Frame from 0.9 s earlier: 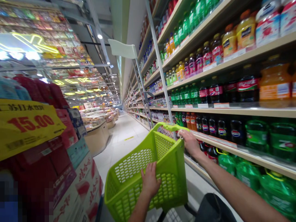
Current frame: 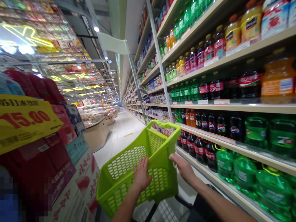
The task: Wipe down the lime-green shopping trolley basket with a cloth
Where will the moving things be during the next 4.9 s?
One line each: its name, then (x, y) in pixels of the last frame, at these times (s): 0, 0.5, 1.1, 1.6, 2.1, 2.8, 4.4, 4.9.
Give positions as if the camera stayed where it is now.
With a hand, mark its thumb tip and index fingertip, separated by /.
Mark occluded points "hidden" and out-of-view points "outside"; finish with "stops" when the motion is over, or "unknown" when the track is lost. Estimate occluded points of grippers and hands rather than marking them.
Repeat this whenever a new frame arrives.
small whitish cloth: (173, 160) (171, 149) (161, 141) (158, 145) (165, 148) (151, 168) (130, 198) (119, 180)
left hand: (149, 177)/(147, 158) (149, 177)/(146, 158) (135, 186)/(133, 167) (125, 196)/(126, 173) (130, 193)/(128, 171) (134, 189)/(132, 169) (107, 212)/(108, 184) (113, 206)/(116, 180)
right hand: (179, 162)/(170, 156) (178, 156)/(171, 148) (165, 146)/(157, 142) (164, 151)/(154, 145) (171, 157)/(162, 151) (154, 174)/(145, 170) (126, 208)/(121, 206) (114, 195)/(112, 190)

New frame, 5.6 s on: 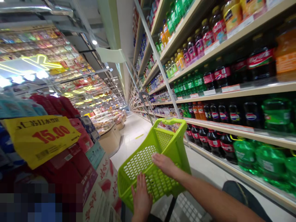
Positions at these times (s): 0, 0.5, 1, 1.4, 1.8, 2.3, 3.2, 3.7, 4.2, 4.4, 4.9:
lime-green shopping trolley: (154, 165) (154, 163) (153, 163) (150, 165) (150, 165) (154, 166) (158, 162) (156, 161) (157, 159) (157, 162) (158, 162)
small whitish cloth: (154, 157) (176, 126) (173, 132) (163, 168) (153, 183) (148, 184) (157, 188) (153, 169) (153, 156) (168, 169) (169, 162)
left hand: (146, 196)/(144, 174) (154, 186)/(151, 166) (154, 180)/(152, 164) (159, 170)/(158, 167) (149, 183)/(148, 180) (142, 217)/(143, 202) (137, 198)/(136, 176) (141, 195)/(140, 174) (149, 182)/(147, 164) (152, 180)/(150, 163) (158, 174)/(156, 158)
right hand: (156, 162)/(152, 159) (178, 133)/(172, 131) (174, 135)/(168, 133) (166, 164)/(160, 159) (159, 186)/(147, 178) (150, 191)/(142, 188) (155, 193)/(149, 190) (159, 179)/(151, 175) (161, 170)/(153, 164) (169, 173)/(161, 167) (172, 167)/(164, 161)

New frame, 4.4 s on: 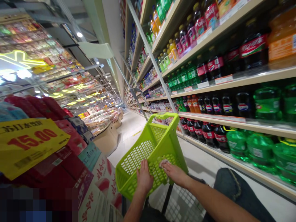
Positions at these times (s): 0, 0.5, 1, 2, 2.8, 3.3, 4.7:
small whitish cloth: (164, 164) (164, 157) (167, 139) (172, 129) (148, 176) (139, 204) (160, 144)
left hand: (148, 176)/(146, 159) (154, 170)/(152, 154) (158, 169)/(154, 152) (159, 172)/(155, 154) (136, 199)/(129, 180) (123, 215)/(121, 191) (131, 208)/(127, 185)
right hand: (165, 167)/(157, 163) (168, 161)/(160, 157) (174, 145)/(166, 140) (179, 140)/(170, 134) (155, 180)/(143, 184) (141, 207)/(131, 211) (160, 148)/(154, 148)

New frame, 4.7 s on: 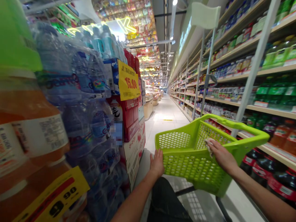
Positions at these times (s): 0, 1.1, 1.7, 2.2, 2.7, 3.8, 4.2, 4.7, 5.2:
lime-green shopping trolley: (203, 153) (194, 150) (194, 151) (193, 151) (193, 151) (196, 150) (196, 151) (197, 152) (199, 153)
small whitish cloth: (210, 144) (229, 136) (210, 141) (216, 140) (216, 142) (180, 141) (179, 153) (186, 155) (188, 157)
left hand: (160, 167)/(161, 151) (179, 164)/(182, 149) (183, 165)/(184, 150) (182, 165)/(184, 151) (180, 165)/(183, 151) (181, 144)/(183, 139) (175, 154)/(181, 148) (182, 154)/(187, 150) (182, 155)/(189, 149)
right hand: (208, 149)/(200, 143) (226, 145)/(219, 138) (217, 146)/(210, 143) (225, 146)/(217, 141) (224, 147)/(216, 144) (207, 151)/(203, 142) (215, 157)/(205, 145) (217, 160)/(206, 147) (219, 162)/(209, 148)

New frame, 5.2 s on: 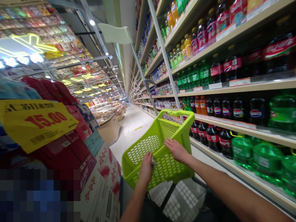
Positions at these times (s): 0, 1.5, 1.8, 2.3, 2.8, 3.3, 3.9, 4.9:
lime-green shopping trolley: (159, 153) (158, 152) (162, 148) (164, 142) (162, 144) (165, 145) (168, 144) (160, 148)
small whitish cloth: (153, 162) (146, 172) (169, 166) (175, 161) (173, 161) (172, 165) (175, 165) (162, 168)
left hand: (147, 165)/(152, 154) (143, 174)/(146, 163) (164, 168)/(167, 158) (170, 164)/(174, 155) (169, 163)/(172, 155) (168, 164)/(171, 158) (173, 163)/(176, 156) (161, 167)/(164, 160)
right hand: (174, 151)/(164, 143) (173, 146)/(165, 137) (175, 159)/(168, 149) (179, 158)/(172, 151) (182, 162)/(173, 153) (189, 165)/(179, 155) (187, 153)/(182, 150) (177, 153)/(172, 150)

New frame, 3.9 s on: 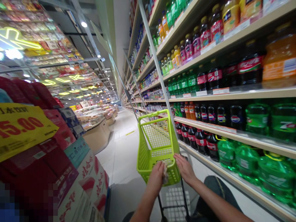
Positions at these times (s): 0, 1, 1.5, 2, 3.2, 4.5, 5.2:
lime-green shopping trolley: (158, 150) (150, 155) (152, 157) (157, 157) (155, 158) (154, 152) (154, 149)
small whitish cloth: (165, 173) (152, 177) (145, 181) hidden (146, 176) (172, 161) (162, 162)
left hand: (163, 170)/(166, 163) (150, 176)/(154, 168) (148, 177)/(152, 173) unknown
right hand: (176, 160)/(172, 156) (166, 160)/(162, 157) (166, 162)/(164, 160) (175, 157)/(171, 154) (174, 153)/(170, 152) (172, 168)/(162, 161) (162, 163)/(159, 160)

